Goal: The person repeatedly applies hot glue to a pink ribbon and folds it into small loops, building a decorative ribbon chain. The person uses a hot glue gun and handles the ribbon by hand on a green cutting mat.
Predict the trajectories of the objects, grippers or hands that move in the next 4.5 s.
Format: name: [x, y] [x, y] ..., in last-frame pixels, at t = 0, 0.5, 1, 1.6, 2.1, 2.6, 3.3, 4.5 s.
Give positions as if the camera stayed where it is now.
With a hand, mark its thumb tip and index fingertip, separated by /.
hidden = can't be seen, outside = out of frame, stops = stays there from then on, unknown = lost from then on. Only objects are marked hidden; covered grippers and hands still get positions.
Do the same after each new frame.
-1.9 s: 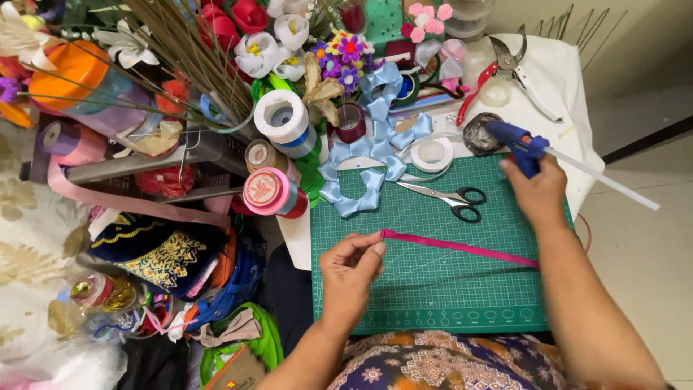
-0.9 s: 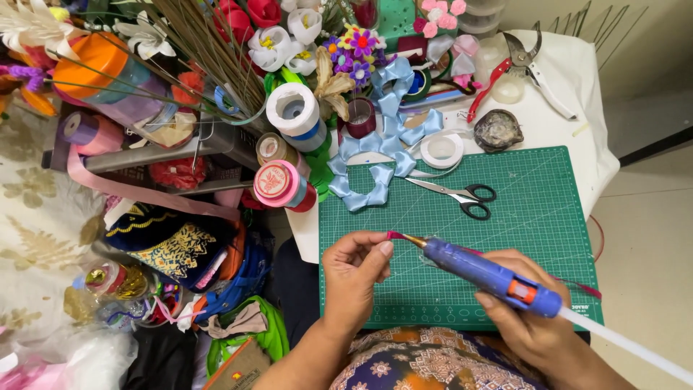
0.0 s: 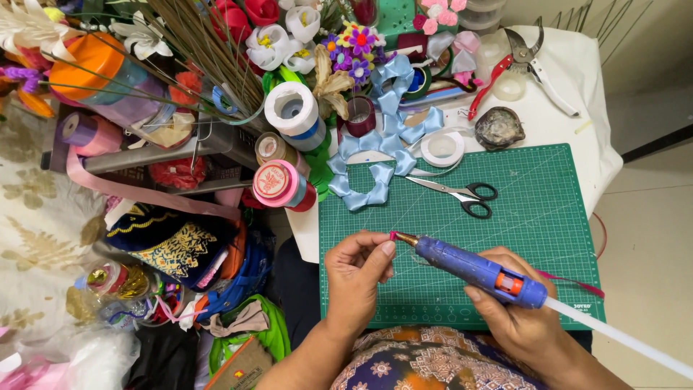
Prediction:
blue hot glue gun: [481, 273] [483, 273] [484, 273] [485, 272] [486, 272] [538, 191] [533, 136] [547, 116]
narrow bright pink ribbon: [393, 235] [394, 236] [395, 236] [396, 236] [395, 236] [461, 254] [470, 253] [546, 250]
left hand: [392, 245]/[392, 240] [392, 246]/[393, 241] [393, 246]/[394, 241] [394, 246]/[395, 242] [394, 246]/[395, 242] [387, 242]/[387, 241] [386, 241]/[386, 238] [414, 251]/[412, 249]
right hand: [468, 289]/[468, 267] [470, 288]/[471, 273] [471, 289]/[473, 276] [472, 287]/[476, 275] [473, 288]/[476, 275] [523, 203]/[512, 203] [523, 171]/[557, 162] [426, 246]/[418, 244]

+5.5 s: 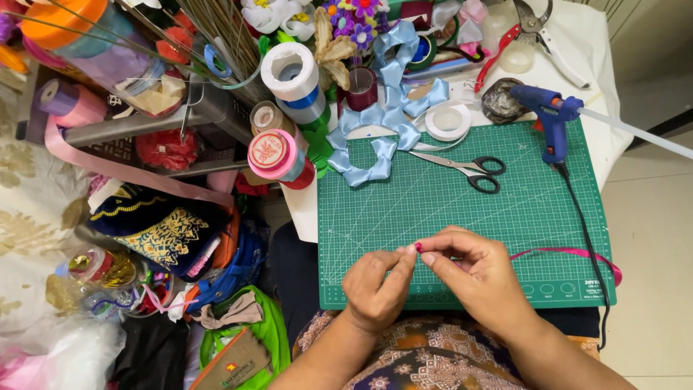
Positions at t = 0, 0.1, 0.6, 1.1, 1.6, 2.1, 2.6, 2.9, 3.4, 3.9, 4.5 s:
narrow bright pink ribbon: [541, 250] [541, 251] [534, 247] [535, 247] [517, 240] [533, 251] [525, 273] [525, 265] [528, 261] [527, 280] [525, 279]
left hand: [411, 249]/[413, 249] [413, 249]/[412, 250] [422, 259]/[407, 227] [415, 252]/[418, 247] [415, 251]/[416, 250] [418, 259]/[417, 256] [414, 259]/[411, 254] [416, 260]/[412, 253] [414, 265]/[412, 256] stops
right hand: [424, 256]/[415, 249] [423, 258]/[416, 250] [426, 247]/[424, 248] [429, 257]/[422, 234] [428, 252]/[422, 242] [425, 252]/[422, 244] [425, 254]/[412, 249] [427, 259]/[415, 248] [428, 261]/[423, 254] [424, 266]/[421, 259] [422, 267]/[423, 260]

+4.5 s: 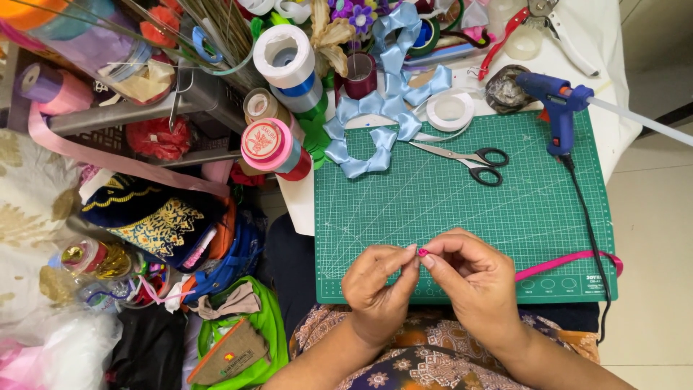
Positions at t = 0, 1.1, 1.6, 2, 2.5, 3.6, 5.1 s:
blue hot glue gun: [558, 101] [551, 98] [559, 253] [496, 288] [492, 287] [494, 289] [555, 104]
narrow bright pink ribbon: [531, 272] [484, 258] [465, 258] [505, 258] [505, 257] [507, 257] [476, 248]
left hand: [418, 259]/[414, 249] [390, 243]/[394, 235] [394, 245]/[395, 235] [398, 250]/[399, 242] stops
right hand: [425, 259]/[426, 252] [534, 110]/[553, 133] [545, 276]/[547, 242] [486, 302]/[487, 271] [481, 303]/[485, 277] [481, 303]/[484, 288] [492, 223]/[481, 203]

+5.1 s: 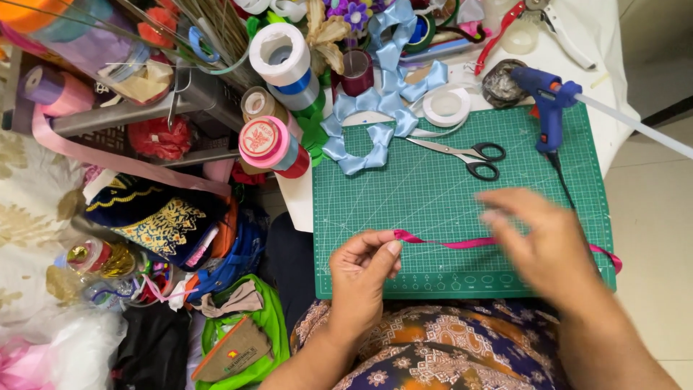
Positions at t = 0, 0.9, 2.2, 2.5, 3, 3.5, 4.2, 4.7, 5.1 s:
narrow bright pink ribbon: [471, 244] [524, 245] [520, 244] [522, 246] [525, 246] [522, 265] [518, 266] [523, 263] [526, 263]
left hand: [396, 245]/[397, 237] [403, 248]/[402, 241] [409, 243]/[406, 236] [411, 245]/[412, 237] [416, 249]/[417, 242] [411, 253]/[409, 246] [409, 251]/[404, 238] [410, 255]/[411, 248] [414, 253]/[412, 246]
right hand: [487, 219]/[477, 199] [416, 251]/[409, 243] [421, 242]/[411, 236] [426, 239]/[427, 233] [426, 243]/[430, 235] [418, 248]/[413, 241] [419, 247]/[412, 242] [419, 254]/[414, 247] [425, 253]/[416, 248]

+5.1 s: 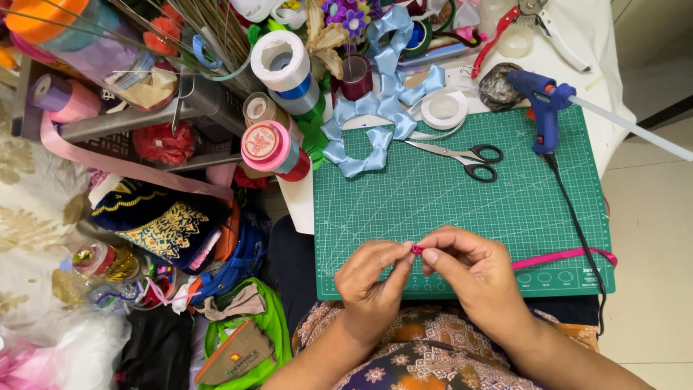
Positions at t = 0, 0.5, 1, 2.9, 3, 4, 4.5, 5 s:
blue hot glue gun: [544, 99] [544, 99] [544, 99] [544, 99] [544, 99] [540, 272] [492, 292] [490, 289]
narrow bright pink ribbon: [525, 262] [528, 264] [530, 263] [358, 292] [403, 289] [448, 260] [398, 235] [399, 234]
left hand: [414, 253]/[412, 246] [419, 258]/[417, 253] [417, 258]/[416, 256] [142, 236]/[146, 245] [257, 219]/[259, 220] [392, 239]/[398, 236] stops
right hand: [426, 253]/[416, 249] [421, 254]/[419, 254] [422, 255]/[421, 262] unknown

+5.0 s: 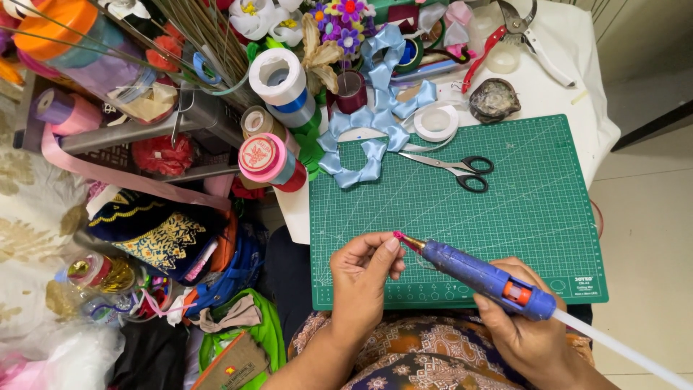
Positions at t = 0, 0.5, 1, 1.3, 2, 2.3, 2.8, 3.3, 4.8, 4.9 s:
blue hot glue gun: [488, 281] [490, 280] [491, 280] [492, 279] [544, 151] [528, 110] stops
narrow bright pink ribbon: [398, 235] [400, 234] [400, 234] [401, 234] [461, 266] [463, 265] [470, 266] [417, 239] [445, 261] [429, 239]
left hand: [395, 244]/[401, 239] [395, 244]/[401, 239] [397, 243]/[402, 237] [398, 244]/[403, 237] [385, 236]/[389, 231] [388, 236]/[394, 231] [397, 238]/[401, 234] [413, 245]/[416, 238] [433, 255]/[429, 233] [427, 248]/[429, 239]
right hand: [479, 296]/[478, 277] [479, 296]/[478, 279] [478, 296]/[480, 277] [480, 295]/[481, 278] [532, 165]/[541, 163] [516, 121]/[521, 131] [496, 215]/[489, 208] [423, 242]/[416, 236] [437, 240]/[433, 237] [434, 242]/[431, 241]

